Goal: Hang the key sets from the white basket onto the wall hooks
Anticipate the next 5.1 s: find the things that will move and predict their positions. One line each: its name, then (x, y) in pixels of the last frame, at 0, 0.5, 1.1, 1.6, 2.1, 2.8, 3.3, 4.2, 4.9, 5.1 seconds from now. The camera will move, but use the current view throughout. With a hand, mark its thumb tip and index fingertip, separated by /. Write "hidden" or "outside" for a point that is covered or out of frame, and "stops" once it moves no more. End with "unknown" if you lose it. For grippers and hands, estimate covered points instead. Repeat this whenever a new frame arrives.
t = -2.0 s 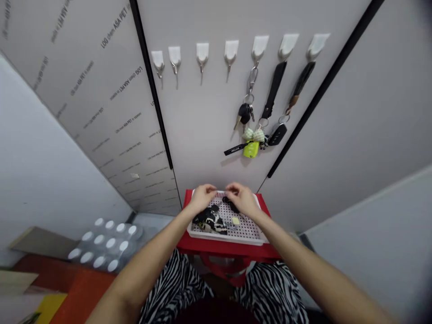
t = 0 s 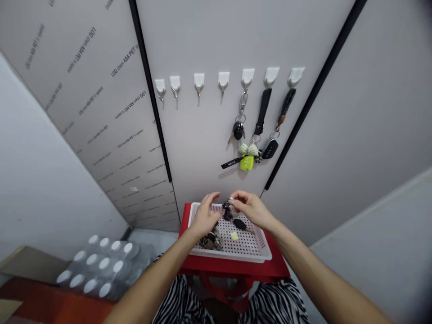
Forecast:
gray-headed keys on silver clasp: (227, 210) (231, 203) (228, 197) (224, 157) (221, 116) (216, 124) stops
small key bunch on ring: hidden hidden hidden hidden hidden hidden hidden (218, 215) (210, 196) (205, 178)
left hand: (220, 213)/(222, 199) (224, 209)/(223, 202) (229, 198)/(228, 197) (225, 144)/(226, 152) (219, 104)/(222, 111) (212, 212)/(215, 210) (207, 218)/(214, 212) (212, 217)/(215, 210) (213, 200)/(214, 189) (206, 178)/(211, 173)
right hand: (230, 200)/(231, 203) (234, 185)/(235, 190) (235, 178)/(236, 182) (225, 133)/(229, 131) (224, 92)/(222, 93) (230, 212)/(226, 212) (214, 234)/(210, 230) (220, 206)/(219, 210) (213, 191)/(209, 193) (207, 169)/(206, 172)

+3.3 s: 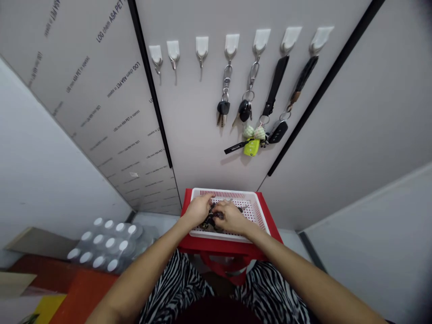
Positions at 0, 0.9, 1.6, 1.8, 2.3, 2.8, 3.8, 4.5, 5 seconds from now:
small key bunch on ring: hidden (220, 200) (213, 182) (207, 162) (204, 85) (199, 90) stops
black oval-headed keys on ring: hidden hidden hidden hidden hidden hidden (226, 207) (219, 196) (198, 150)
left hand: (209, 203)/(216, 197) (214, 202)/(217, 195) (216, 185)/(216, 174) (209, 163)/(214, 157) (196, 69)/(200, 78) (190, 89)/(193, 100) (210, 211)/(218, 211) (219, 196)/(223, 193) (190, 147)/(194, 146)
right hand: (215, 218)/(212, 215) (222, 191)/(221, 196) (216, 176)/(212, 178) (211, 152)/(209, 156) (204, 62)/(203, 64) (211, 79)/(205, 75) (231, 212)/(229, 214) (220, 187)/(219, 189) (195, 137)/(197, 139)

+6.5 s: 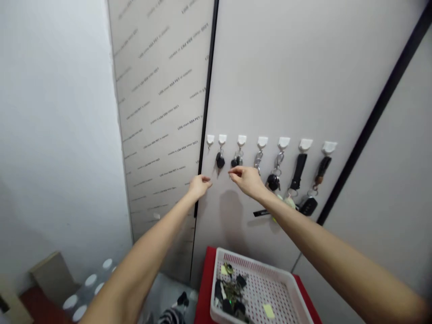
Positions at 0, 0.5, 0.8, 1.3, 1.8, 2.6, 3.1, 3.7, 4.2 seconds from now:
bunch of black and silver keys: hidden hidden (237, 300) (248, 289) (238, 265) (221, 194) (208, 152) (208, 157) (208, 157)
left hand: (210, 184)/(210, 181) (232, 286)/(237, 284) (229, 304)/(233, 302) (243, 291)/(243, 287) (237, 258)/(236, 257) (220, 184)/(222, 187) (204, 150)/(203, 150) (200, 182)/(199, 180) (246, 269)/(248, 269)
right hand: (231, 174)/(228, 174) (237, 304)/(233, 299) (242, 309)/(242, 313) (253, 281)/(255, 285) (244, 265)/(239, 260) (224, 185)/(225, 190) (211, 145)/(209, 149) (219, 176)/(214, 177) (272, 282)/(266, 288)

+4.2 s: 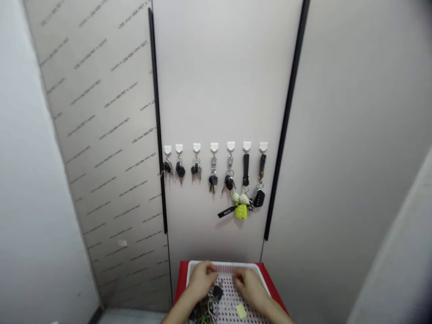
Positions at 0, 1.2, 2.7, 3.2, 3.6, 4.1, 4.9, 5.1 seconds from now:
black keys on long silver clip: (229, 176) (229, 176) (228, 156) (230, 175) hidden hidden hidden hidden
gray-headed keys on silver clasp: (213, 177) (213, 177) (213, 177) (213, 177) (213, 177) (214, 158) hidden hidden
small key bunch on ring: (196, 168) (196, 168) (196, 168) (196, 168) (196, 168) (187, 151) hidden hidden
neon green fob keychain with bow and black strap: (241, 200) (241, 200) (242, 197) (262, 235) (224, 284) stops
left hand: (214, 274)/(217, 273) (244, 205)/(221, 171) (226, 147)/(227, 147) (233, 168)/(238, 169) (208, 244)/(212, 230) (192, 152)/(195, 156) (173, 190)/(170, 186) (170, 170)/(164, 168)
right hand: (238, 278)/(234, 287) (254, 198)/(262, 172) (245, 169)/(242, 173) (238, 205)/(238, 210) (224, 227)/(222, 227) (220, 148)/(218, 154) (195, 207)/(194, 205) (177, 169)/(182, 167)

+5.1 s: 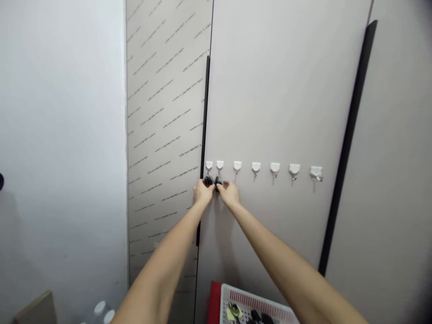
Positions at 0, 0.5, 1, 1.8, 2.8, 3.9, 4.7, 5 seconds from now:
black oval-headed keys on ring: (218, 182) (218, 161) (242, 262) hidden hidden hidden hidden hidden
bunch of black and silver keys: (208, 182) (210, 161) (236, 260) hidden hidden hidden hidden hidden
neon green fob keychain with bow and black strap: (273, 323) (273, 323) (273, 323) (273, 323) (273, 323) (295, 308) (296, 292) (301, 292)
left hand: (212, 184)/(206, 182) (209, 159)/(210, 161) (238, 260)/(241, 261) (240, 195)/(237, 190) (267, 272)/(268, 294) (263, 323)/(263, 313) (285, 307)/(290, 314) (290, 323)/(286, 309)
right hand: (219, 185)/(223, 184) (218, 155)/(219, 158) (246, 257)/(248, 260) (294, 248)/(298, 270) (285, 279)/(296, 306) (308, 307)/(303, 313) (313, 297)/(308, 296) (319, 301)/(316, 298)

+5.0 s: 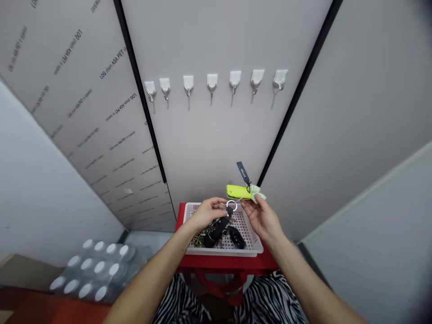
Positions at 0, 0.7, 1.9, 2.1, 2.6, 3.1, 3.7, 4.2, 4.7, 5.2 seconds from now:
neon green fob keychain with bow and black strap: (240, 193) (228, 215) (271, 178) (270, 165) (280, 148) (275, 146) (268, 153) (263, 150) stops
left hand: (229, 214)/(229, 206) (226, 200)/(228, 196) (277, 142)/(274, 151) (279, 128)/(275, 138) (292, 102)/(284, 118) (288, 106)/(284, 119) (281, 113)/(277, 124) (246, 157)/(245, 155) (212, 217)/(215, 212) (212, 218)/(214, 207)
right hand: (253, 195)/(252, 194) (238, 210)/(231, 201) (281, 124)/(280, 131) (288, 105)/(289, 114) (289, 79)/(290, 89) (290, 78)/(291, 88) (281, 90)/(285, 98) (273, 132)/(273, 136) (224, 215)/(220, 209) (233, 203)/(233, 210)

